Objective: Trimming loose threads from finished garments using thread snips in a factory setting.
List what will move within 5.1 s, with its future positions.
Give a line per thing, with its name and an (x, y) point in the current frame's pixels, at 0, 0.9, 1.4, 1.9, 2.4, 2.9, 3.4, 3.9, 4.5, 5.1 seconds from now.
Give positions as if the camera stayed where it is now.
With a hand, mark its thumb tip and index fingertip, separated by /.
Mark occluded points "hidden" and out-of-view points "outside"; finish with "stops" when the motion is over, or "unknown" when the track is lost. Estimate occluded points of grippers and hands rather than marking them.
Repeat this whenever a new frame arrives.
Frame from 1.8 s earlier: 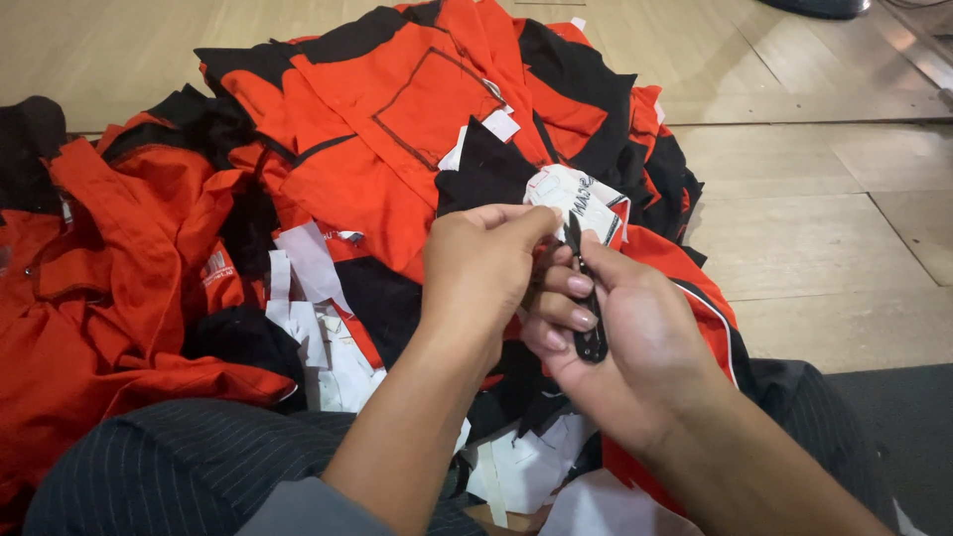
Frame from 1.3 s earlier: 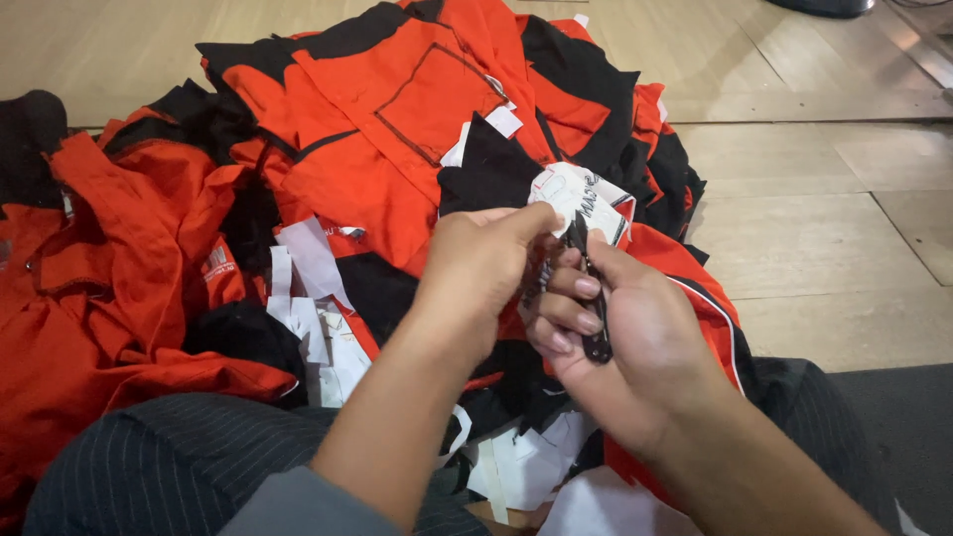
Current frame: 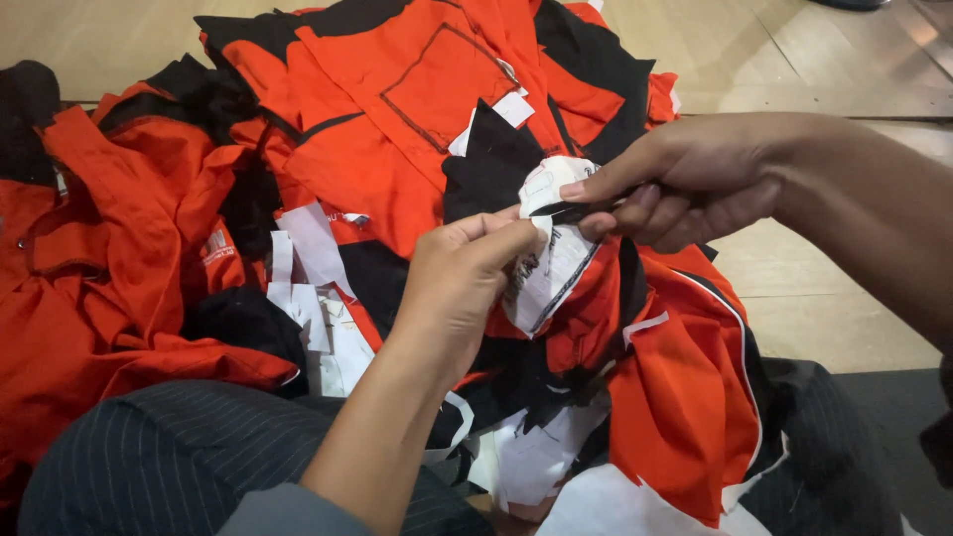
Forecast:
black thread snips: (584, 207) (584, 205) (579, 208) (579, 211) (615, 120) (625, 148) (624, 150) (621, 151) (626, 193) (625, 226)
small white backing scrap: (541, 226) (531, 224) (531, 229) (535, 230) (501, 191) (460, 226) hidden hidden hidden hidden
left hand: (545, 236)/(530, 252) (528, 228)/(501, 245) (531, 234)/(507, 253) (532, 237)/(506, 252) (502, 185)/(521, 199) (537, 241)/(503, 200) (523, 224)/(519, 200) (522, 203)/(506, 222) (546, 255)/(536, 226) (554, 266)/(549, 222)
right hand: (568, 196)/(609, 231) (567, 200)/(605, 222) (557, 198)/(590, 234) (555, 200)/(592, 239) (564, 154)/(588, 167) (589, 214)/(585, 177) (570, 205)/(585, 182) (604, 190)/(583, 175) (591, 261)/(592, 233) (627, 215)/(634, 235)

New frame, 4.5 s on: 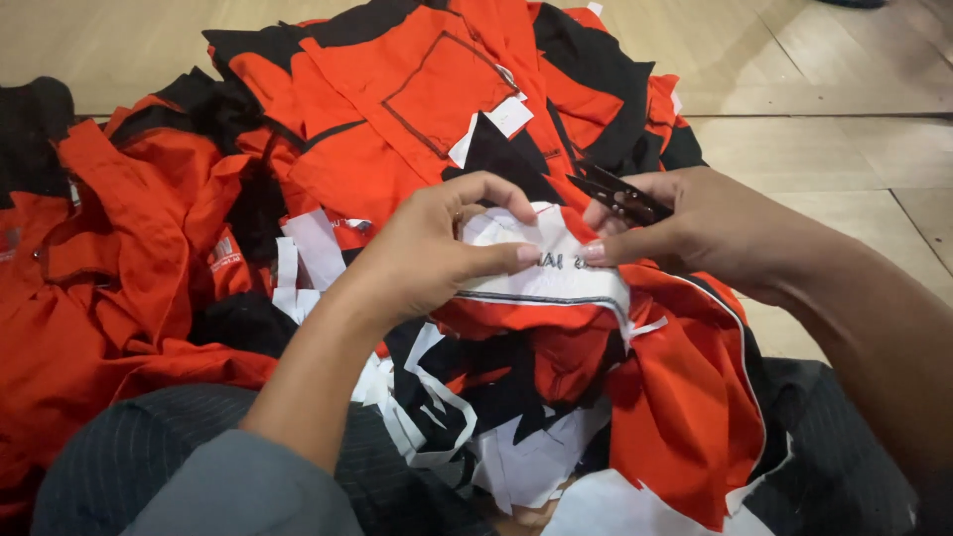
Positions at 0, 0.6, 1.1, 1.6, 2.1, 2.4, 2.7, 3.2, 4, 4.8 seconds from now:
black thread snips: (621, 195) (621, 227) (620, 235) (601, 240) (602, 236) (602, 239) (600, 238) (597, 239) (589, 244) (588, 245)
left hand: (542, 258)/(532, 229) (549, 268)/(545, 225) (546, 270)/(548, 220) (560, 287)/(571, 224) (549, 266)/(559, 201) (555, 276)/(564, 207) (556, 271)/(566, 204) (569, 278)/(574, 208) (579, 282)/(583, 214) (586, 272)/(596, 205)
right hand: (587, 263)/(589, 236) (622, 217)/(630, 237) (625, 223)/(625, 240) (606, 238)/(604, 237) (608, 221)/(610, 249) (607, 227)/(612, 257) (604, 222)/(623, 253) (600, 224)/(625, 255) (592, 227)/(617, 259) (592, 229)/(611, 263)

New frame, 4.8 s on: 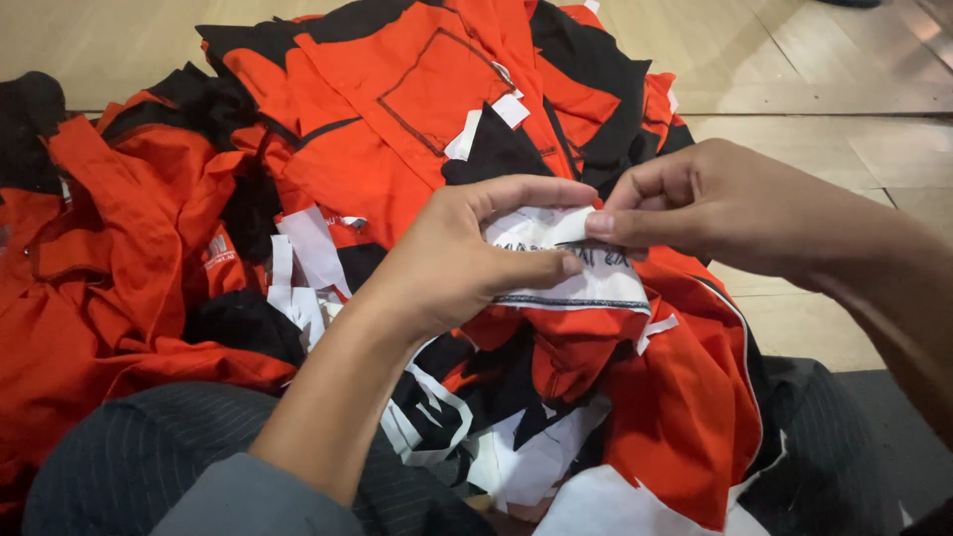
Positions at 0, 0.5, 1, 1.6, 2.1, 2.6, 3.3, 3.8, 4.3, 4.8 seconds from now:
black thread snips: (584, 243) (590, 244) (577, 238) (569, 242) (556, 249) (619, 231) (608, 219) stops
left hand: (582, 269)/(592, 202) (585, 276)/(589, 206) (593, 273)/(595, 209) (596, 279)/(592, 209) (573, 291)/(576, 217) (542, 283)/(537, 234) (552, 281)/(518, 212) (557, 284)/(527, 213) (567, 279)/(566, 215) (570, 279)/(569, 211)
right hand: (588, 227)/(607, 261) (596, 228)/(602, 263) (583, 219)/(604, 261) (569, 231)/(611, 263) (556, 239)/(593, 263) (588, 205)/(630, 253) (580, 205)/(633, 241) (575, 208)/(648, 223) (584, 210)/(628, 200) (579, 216)/(638, 172)

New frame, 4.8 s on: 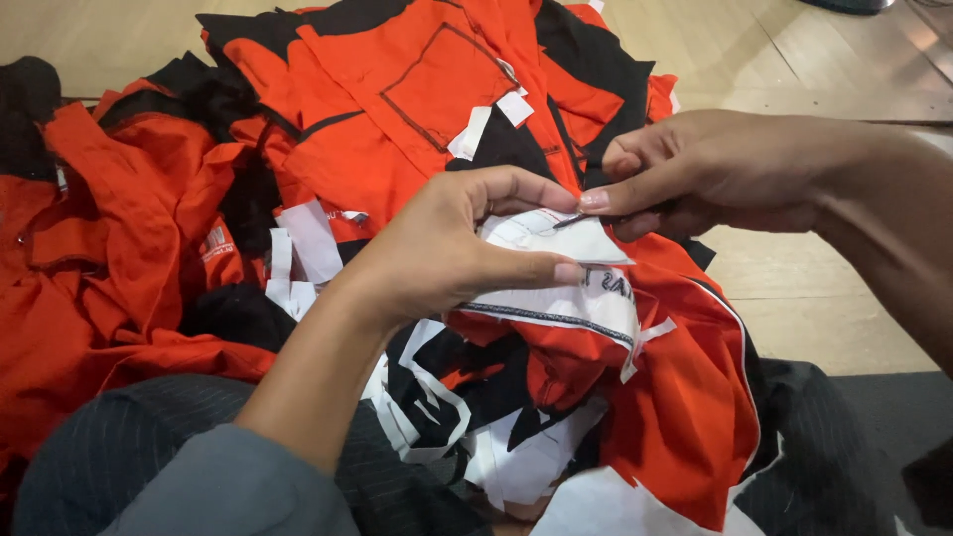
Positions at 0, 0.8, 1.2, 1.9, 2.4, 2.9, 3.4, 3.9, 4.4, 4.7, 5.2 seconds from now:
black thread snips: (614, 216) (613, 222) (616, 221) (603, 226) (599, 220) (589, 227) (589, 232) (629, 185) (619, 149) (631, 116) (624, 181)
white backing strip: hidden hidden hidden (608, 253) (605, 245) (613, 249) (619, 252) (592, 214) (583, 200) (565, 135) hidden
left hand: (579, 277)/(577, 209) (573, 277)/(576, 223) (573, 277)/(578, 220) (579, 285)/(586, 226) (573, 277)/(591, 217) (588, 277)/(593, 216) (588, 277)/(594, 220) (544, 260)/(571, 202) (552, 260)/(571, 218) (565, 296)/(585, 257) (511, 256)/(559, 206)
right hand: (585, 214)/(646, 172) (588, 219)/(658, 183) (590, 215)/(665, 188) (592, 227)/(660, 184) (585, 214)/(667, 183) (578, 224)/(656, 193) (577, 227)/(648, 185) (603, 222)/(613, 245) (573, 223)/(593, 226) (567, 140)/(627, 152) (596, 212)/(600, 280)

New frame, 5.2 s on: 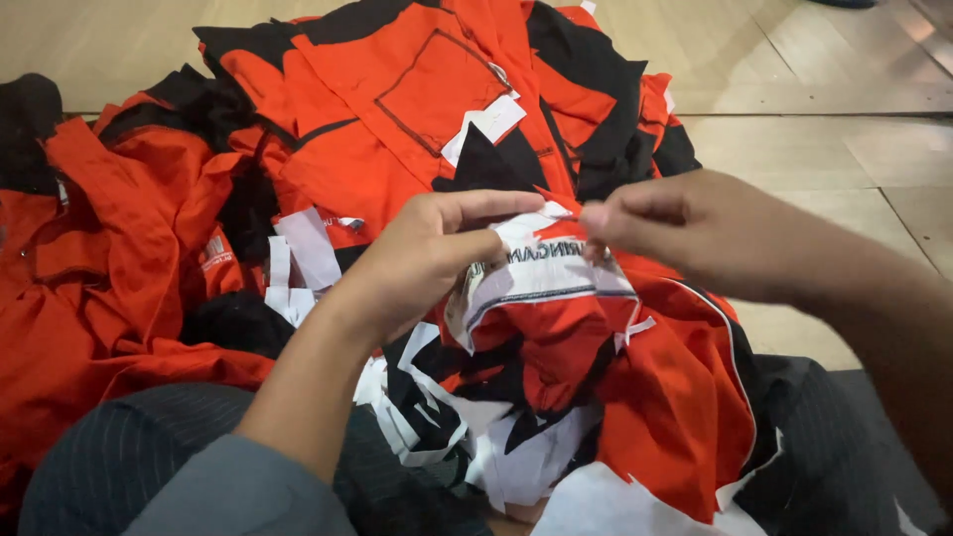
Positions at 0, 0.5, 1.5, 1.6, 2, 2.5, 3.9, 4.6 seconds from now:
black thread snips: (610, 181) (607, 233) (621, 175) (636, 165) (633, 183) (682, 205) hidden (666, 20)
orange and black shirt with white embroidery backing: (596, 328) (595, 325) (593, 330) (593, 328) (598, 304) (604, 352) (583, 278) (608, 234)
left hand: (502, 258)/(549, 207) (515, 243)/(553, 186) (502, 165)/(451, 242) (527, 243)/(506, 275) (472, 190)/(493, 191) (479, 317)/(437, 288) (494, 88)/(503, 85) (465, 83)/(491, 114)
right hand: (583, 212)/(590, 280) (562, 241)/(584, 268) (583, 201)/(621, 217) (594, 200)/(586, 204) (584, 230)/(618, 240) (676, 160)/(645, 230) (573, 218)/(572, 201) (624, 94)/(638, 88)

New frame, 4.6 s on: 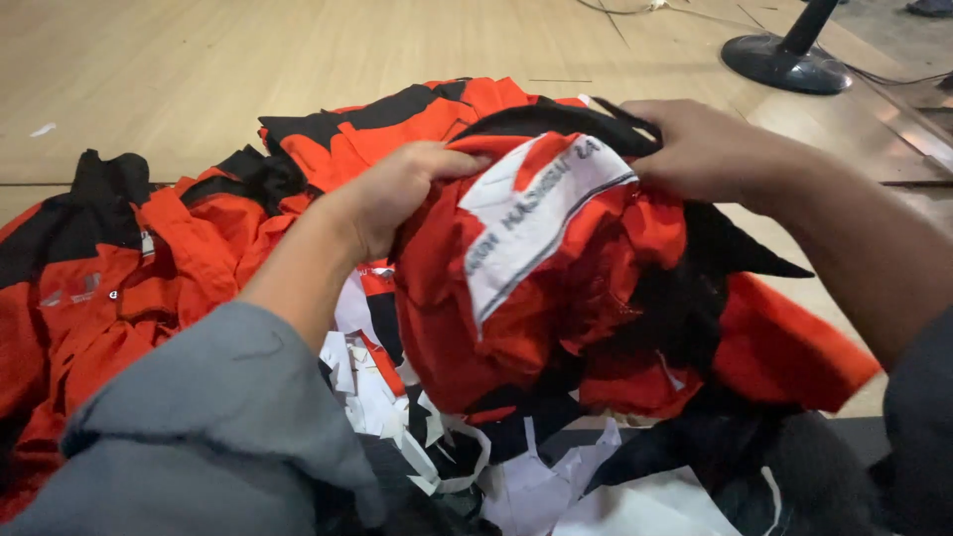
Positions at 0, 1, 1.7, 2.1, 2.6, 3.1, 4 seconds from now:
black thread snips: (628, 122) (648, 144) (630, 198) (655, 200) (628, 219) (603, 236) (632, 246)
orange and black shirt with white embroidery backing: (596, 275) (599, 298) (582, 313) (586, 307) (591, 307) (603, 311) (586, 312)
left hand: (484, 165)/(503, 186) (557, 220)/(568, 252) (568, 242)/(567, 258) (571, 236)/(578, 229) (566, 226)/(572, 252) (590, 239)/(598, 242) (581, 253)/(541, 247)
right hand: (602, 172)/(613, 167) (600, 204)/(616, 187) (579, 236)/(587, 245) (631, 194)/(606, 251) (612, 224)/(597, 281) (613, 223)/(609, 283) (637, 219)/(641, 287)

